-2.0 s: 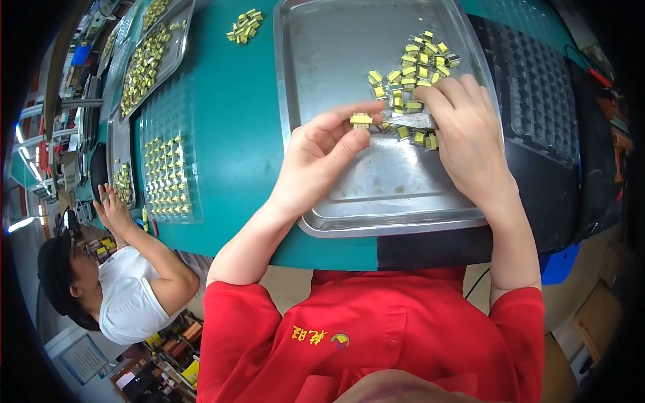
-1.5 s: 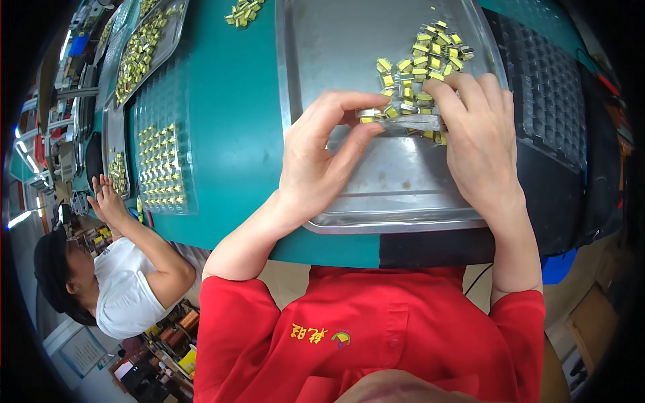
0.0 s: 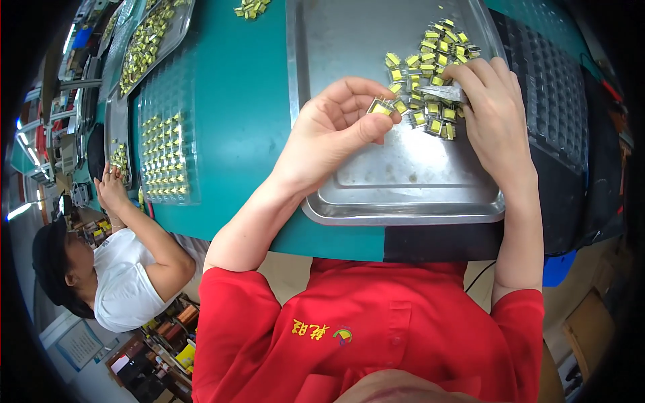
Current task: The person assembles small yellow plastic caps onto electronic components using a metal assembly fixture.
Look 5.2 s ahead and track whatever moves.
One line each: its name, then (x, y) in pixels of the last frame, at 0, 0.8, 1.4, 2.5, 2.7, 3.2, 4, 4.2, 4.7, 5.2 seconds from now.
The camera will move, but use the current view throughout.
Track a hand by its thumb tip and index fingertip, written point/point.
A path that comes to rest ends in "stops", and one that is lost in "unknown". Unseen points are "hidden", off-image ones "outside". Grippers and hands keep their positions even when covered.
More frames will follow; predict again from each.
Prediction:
metal needle-nose pliers: (447, 94) (438, 83) (446, 74) (435, 108) (435, 111) (432, 115) (431, 117) (431, 118) (437, 116) (443, 106)
small yellow transformer component: (381, 109) (258, 31) hidden hidden hidden hidden hidden hidden hidden hidden
small yellow transformer component: (393, 60) (393, 60) (393, 60) (380, 96) (389, 105) (383, 106) (386, 108) stops
left hand: (389, 117)/(390, 92) (267, 31)/(259, 23) (316, 34)/(316, 17) (373, 97)/(381, 82) (388, 111)/(392, 84) (392, 121)/(395, 88) (394, 124)/(399, 91) (391, 122)/(395, 89) (393, 123)/(397, 95) (398, 129)/(397, 96)
right hand: (472, 93)/(452, 73) (468, 89)/(454, 65) (471, 84)/(459, 61) (460, 106)/(443, 83) (463, 110)/(444, 82) (456, 108)/(442, 85) (459, 113)/(436, 84) (459, 113)/(439, 83) (460, 104)/(445, 85) (471, 101)/(449, 77)

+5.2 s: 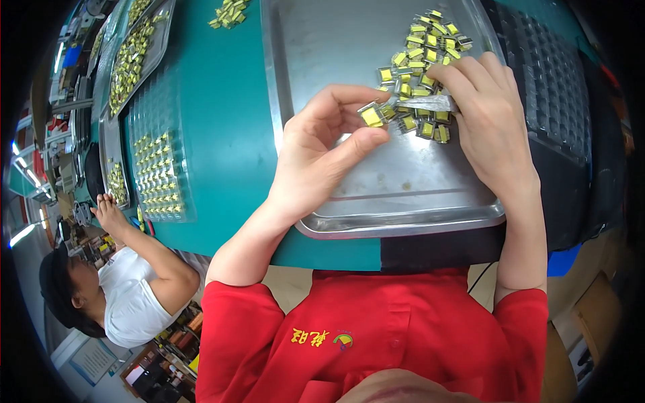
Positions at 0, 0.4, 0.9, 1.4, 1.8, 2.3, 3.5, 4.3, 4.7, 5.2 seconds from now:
metal needle-nose pliers: (433, 104) (421, 112) (435, 102) (425, 110) (417, 120) (420, 123) (426, 121) (438, 110) (438, 109) (444, 102)
small yellow transformer component: (372, 116) (371, 121) (359, 102) (363, 117) (366, 126) (374, 127) (375, 122) (377, 121) (378, 118) (372, 109)
left hand: (385, 135)/(381, 98) (383, 139)/(382, 103) (345, 99)/(373, 79) (341, 92)/(387, 100) (348, 105)/(377, 118) (358, 107)/(384, 119) (354, 102)/(390, 116) (364, 102)/(395, 111) (357, 97)/(405, 99) (373, 116)/(392, 102)
right hand: (464, 96)/(438, 72) (448, 98)/(428, 75) (456, 90)/(443, 71) (451, 99)/(430, 76) (445, 106)/(420, 83) (449, 111)/(416, 86) (455, 109)/(418, 83) (465, 100)/(428, 73) (460, 103)/(431, 75) (464, 98)/(437, 70)

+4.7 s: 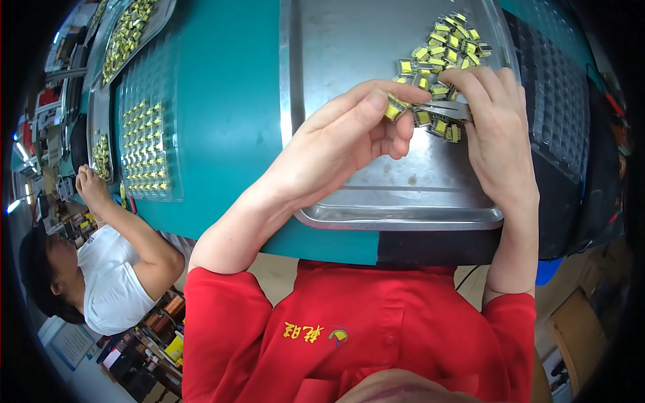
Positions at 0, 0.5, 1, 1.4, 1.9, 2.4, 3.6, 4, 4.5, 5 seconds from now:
metal needle-nose pliers: (451, 110) (459, 103) (462, 98) (461, 98) (460, 97) (459, 97) hidden (462, 92) (454, 94) (456, 92)
small yellow transformer component: (395, 109) (389, 99) (398, 106) (398, 114) (386, 105) (388, 111) (389, 102) (390, 97) (382, 91) (389, 92)
left hand: (382, 84)/(424, 94) (394, 106)/(411, 96) (395, 117)/(413, 85) (396, 124)/(413, 99) (386, 104)/(403, 83) (375, 113)/(403, 93) (384, 103)/(403, 81) (369, 89)/(405, 80) (375, 88)/(397, 65) (367, 82)/(401, 67)
right hand: (473, 107)/(451, 75) (477, 103)/(457, 72) (481, 105)/(463, 70) unknown

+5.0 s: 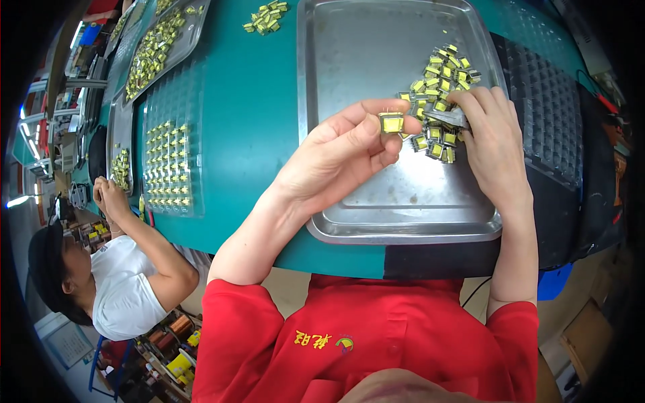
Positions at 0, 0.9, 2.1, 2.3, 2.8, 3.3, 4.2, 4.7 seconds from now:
metal needle-nose pliers: (451, 119) (435, 139) (436, 140) (435, 140) (445, 135) (444, 128) (452, 106) (450, 99)
small yellow transformer component: (391, 123) (392, 134) (394, 132) (393, 131) (395, 132) (395, 126) (254, 45) hidden
left hand: (373, 116)/(402, 101) (392, 143)/(397, 119) (396, 143)/(399, 119) (394, 141)/(397, 119) (393, 138)/(393, 117) (388, 128)/(397, 108) (261, 47)/(251, 40) (258, 39)/(242, 24)
right hand: (473, 126)/(456, 98) (465, 132)/(445, 100) (464, 133)/(442, 104) (462, 133)/(441, 102) (467, 130)/(442, 102) (470, 127)/(448, 101) (474, 116)/(460, 89) (470, 112)/(459, 88)

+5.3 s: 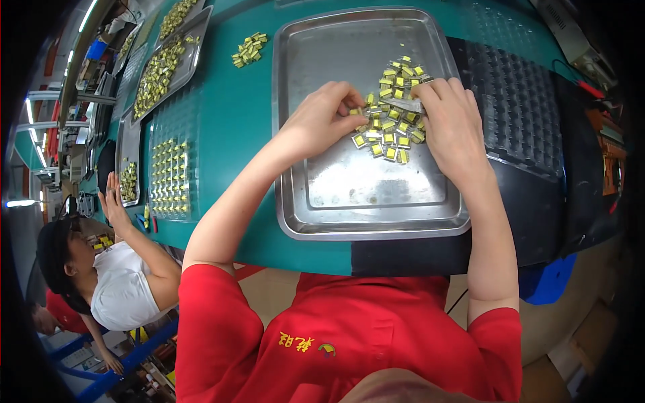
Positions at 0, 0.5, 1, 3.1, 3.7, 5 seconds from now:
metal needle-nose pliers: (405, 114) (403, 121) (397, 140) (389, 143) (390, 143) (402, 133)
small yellow transformer component: (356, 112) (349, 120) (353, 136) (343, 128) stops
left hand: (361, 121)/(356, 104) (348, 124)/(354, 107) (359, 149)/(356, 123) (340, 127)/(361, 124) (344, 132)/(366, 129) (346, 127)/(368, 122)

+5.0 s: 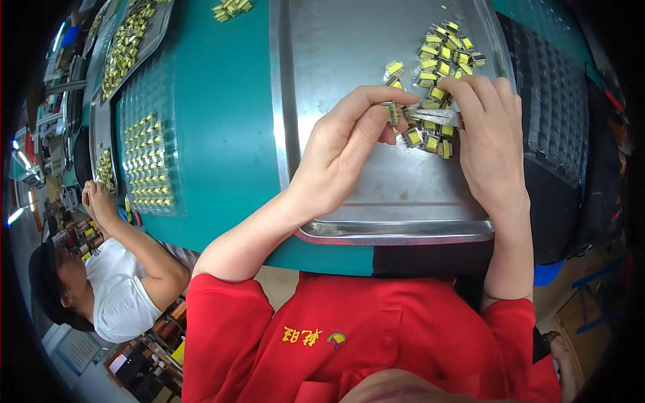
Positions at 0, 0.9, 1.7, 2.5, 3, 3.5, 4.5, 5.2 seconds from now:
metal needle-nose pliers: (442, 117) (426, 127) (454, 100) (448, 92) (455, 84) (453, 83) (432, 125) (426, 130)
small yellow transformer component: (391, 113) (389, 119) (370, 85) (228, 44) (250, 9) stops
small yellow transformer component: (394, 69) (394, 69) (394, 69) (394, 69) (394, 69) (397, 70) (376, 126) (379, 136)
left hand: (381, 107)/(408, 100) (380, 108)/(406, 108) (356, 90)/(379, 61) (238, 49)/(234, 31) (250, 13)/outside (370, 63)/(398, 53) (373, 129)/(390, 108) (376, 129)/(400, 112)
right hand: (471, 118)/(445, 82) (458, 125)/(433, 86) (484, 104)/(464, 75) (478, 99)/(465, 70) (483, 96)/(472, 66) (478, 95)/(469, 66) (459, 121)/(440, 90) (449, 123)/(430, 92)

